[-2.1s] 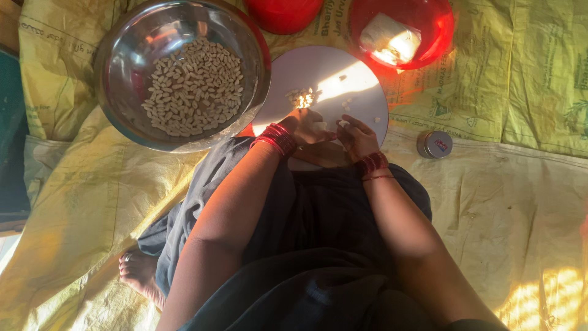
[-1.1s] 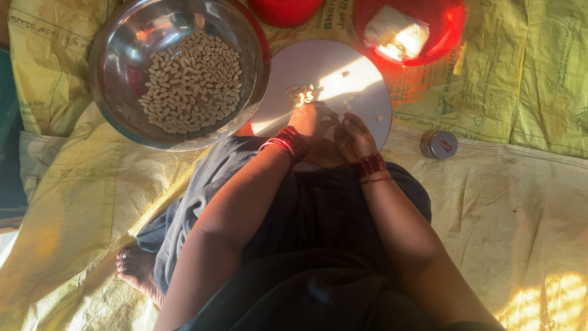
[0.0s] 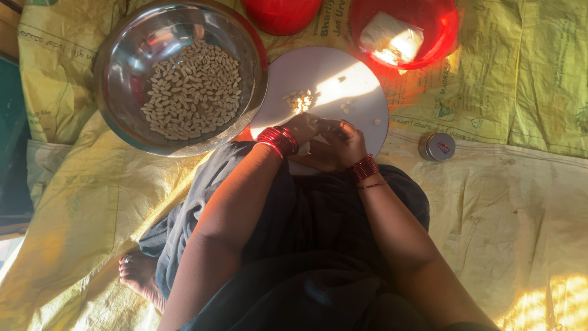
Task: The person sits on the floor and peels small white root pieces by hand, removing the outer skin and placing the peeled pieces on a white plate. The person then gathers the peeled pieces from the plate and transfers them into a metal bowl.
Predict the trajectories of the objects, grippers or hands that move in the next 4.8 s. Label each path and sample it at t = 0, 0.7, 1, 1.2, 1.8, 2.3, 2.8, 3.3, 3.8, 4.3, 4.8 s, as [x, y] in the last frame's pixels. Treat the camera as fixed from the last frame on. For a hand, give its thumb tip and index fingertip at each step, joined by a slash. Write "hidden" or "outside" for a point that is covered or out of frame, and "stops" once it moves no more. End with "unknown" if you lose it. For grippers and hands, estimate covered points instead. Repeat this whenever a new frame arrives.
white dough-like strip: [307, 143] [302, 146] [300, 142] [301, 138] [301, 138] [300, 139] [300, 139] [302, 140] [300, 142] [300, 137] [298, 136]
left hand: [327, 125]/[319, 131] [321, 129]/[320, 130] [319, 114]/[311, 128] [320, 115]/[317, 118] [322, 121]/[315, 120] [317, 121]/[319, 114] [314, 120]/[316, 113] [323, 120]/[315, 125] [321, 122]/[317, 124] [311, 105]/[311, 116] [308, 109]/[312, 113]
right hand: [324, 133]/[322, 124] [328, 128]/[322, 128] [353, 114]/[341, 123] [376, 110]/[365, 114] [347, 115]/[344, 110] [344, 117]/[338, 112] [351, 119]/[353, 116] [321, 133]/[321, 121] [321, 130]/[321, 122] [336, 117]/[333, 118] [377, 107]/[380, 102]

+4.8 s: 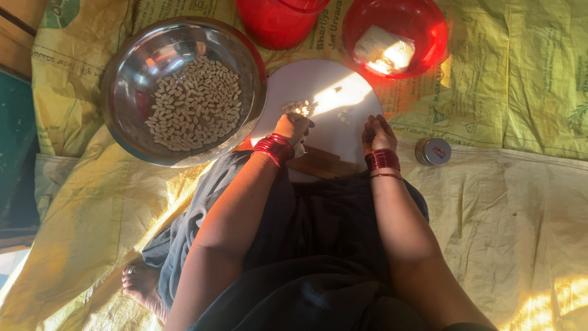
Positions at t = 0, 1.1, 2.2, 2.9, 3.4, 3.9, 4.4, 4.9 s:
white dough-like strip: [300, 148] [300, 146] [304, 151] [302, 150] [301, 150] [301, 151] [318, 134] [319, 137]
left hand: [309, 122]/[313, 127] [300, 122]/[309, 118] [311, 127]/[318, 130] [318, 130]/[312, 130] [317, 130]/[314, 130] [323, 130]/[318, 132] [324, 128]/[322, 120] [321, 130]/[331, 124]
right hand: [376, 120]/[378, 115] [344, 129]/[348, 126] [323, 132]/[331, 129] [322, 132]/[332, 120] [324, 134]/[330, 118] [319, 135]/[329, 121] [329, 130]/[325, 130] [337, 133]/[332, 131]

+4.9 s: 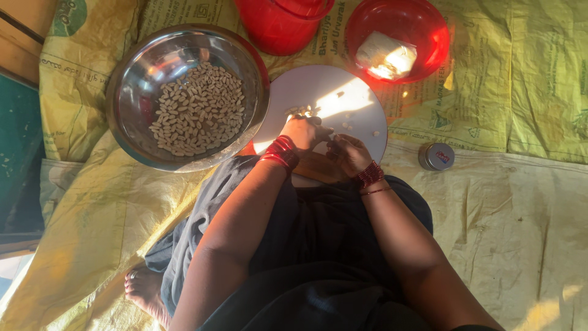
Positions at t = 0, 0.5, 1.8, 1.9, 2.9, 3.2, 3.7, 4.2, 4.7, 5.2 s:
white dough-like strip: [322, 143] [310, 155] [303, 158] [302, 157] [305, 153] [306, 157] [306, 156] [300, 156] [299, 154] [301, 149]
left hand: [323, 135]/[333, 130] [330, 138]/[335, 132] [327, 134]/[322, 141] [326, 134]/[320, 138] [314, 122]/[313, 131] [312, 158]/[314, 141] [325, 132]/[321, 134] [319, 137]/[314, 137] [305, 120]/[305, 135] [311, 141]/[307, 130]
right hand: [340, 138]/[335, 136] [336, 140]/[340, 132] [327, 140]/[338, 121] [326, 140]/[337, 124] [359, 133]/[361, 132] [346, 129]/[353, 126] [325, 136]/[328, 129] [317, 140]/[318, 135] [326, 140]/[329, 137] [389, 121]/[393, 117]

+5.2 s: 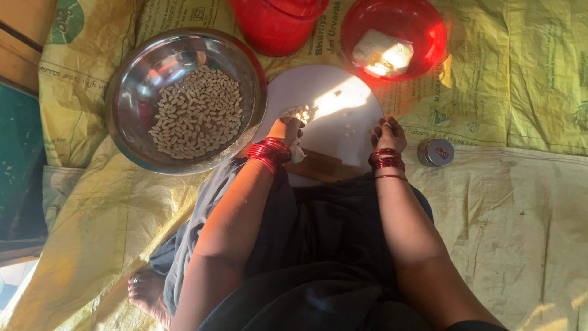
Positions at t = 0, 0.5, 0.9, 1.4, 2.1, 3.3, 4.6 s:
white dough-like strip: [297, 152] [297, 153] [299, 154] [299, 155] [299, 157] [321, 142] [303, 159]
left hand: [306, 144]/[302, 132] [300, 132]/[306, 127] [310, 128]/[312, 123] [310, 133]/[314, 129] [320, 133]/[320, 133] [332, 134]/[333, 127] [326, 130]/[324, 142]
right hand: [384, 122]/[388, 117] [347, 143]/[348, 142] [372, 136]/[373, 127] [385, 126]/[383, 128] [322, 144]/[326, 138] [333, 134]/[329, 133] [329, 140]/[328, 137]

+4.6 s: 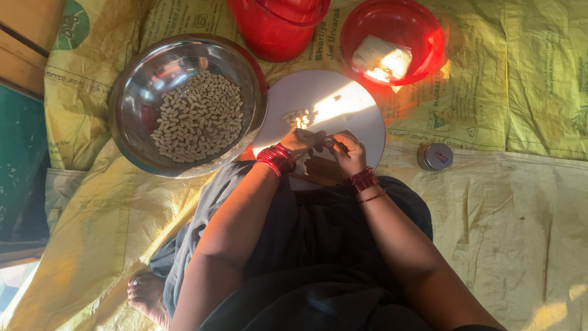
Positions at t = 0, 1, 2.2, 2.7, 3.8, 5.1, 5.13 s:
white dough-like strip: [302, 162] [302, 162] [305, 152] [313, 140] [310, 155] [320, 146] [320, 146]
left hand: [326, 133]/[324, 145] [329, 138]/[324, 144] [303, 114]/[311, 129] [322, 140]/[312, 127] [328, 135]/[328, 136] stops
right hand: [328, 143]/[327, 140] [321, 149]/[329, 138] [348, 135]/[357, 133] [322, 145]/[319, 144] [343, 133]/[341, 129] [333, 138]/[333, 135] [333, 139]/[332, 136]

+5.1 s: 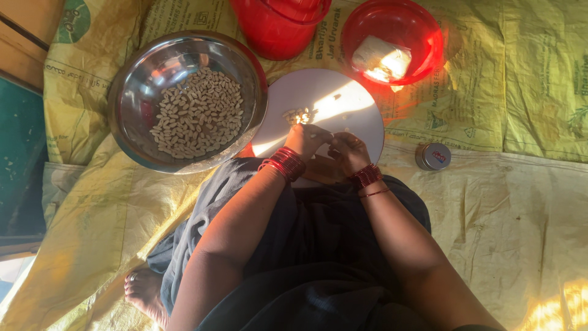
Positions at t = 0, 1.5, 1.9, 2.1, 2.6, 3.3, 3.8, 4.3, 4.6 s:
white dough-like strip: [322, 147] [311, 160] [308, 156] [307, 159] [303, 157] [307, 153] [311, 162] [307, 170] [305, 164]
left hand: [327, 136]/[329, 135] [326, 143]/[322, 143] [323, 134]/[317, 147] [326, 138]/[323, 144] [313, 136]/[318, 141] [312, 111]/[327, 121] [324, 142]/[321, 142] [324, 155]/[328, 145] [326, 148]/[320, 153]
right hand: [334, 141]/[334, 138] [339, 139]/[348, 125] [370, 133]/[374, 130] [360, 140]/[362, 137] [359, 137]/[357, 137] [328, 142]/[319, 141] [320, 149]/[318, 146] [336, 138]/[337, 132] [340, 139]/[337, 134]

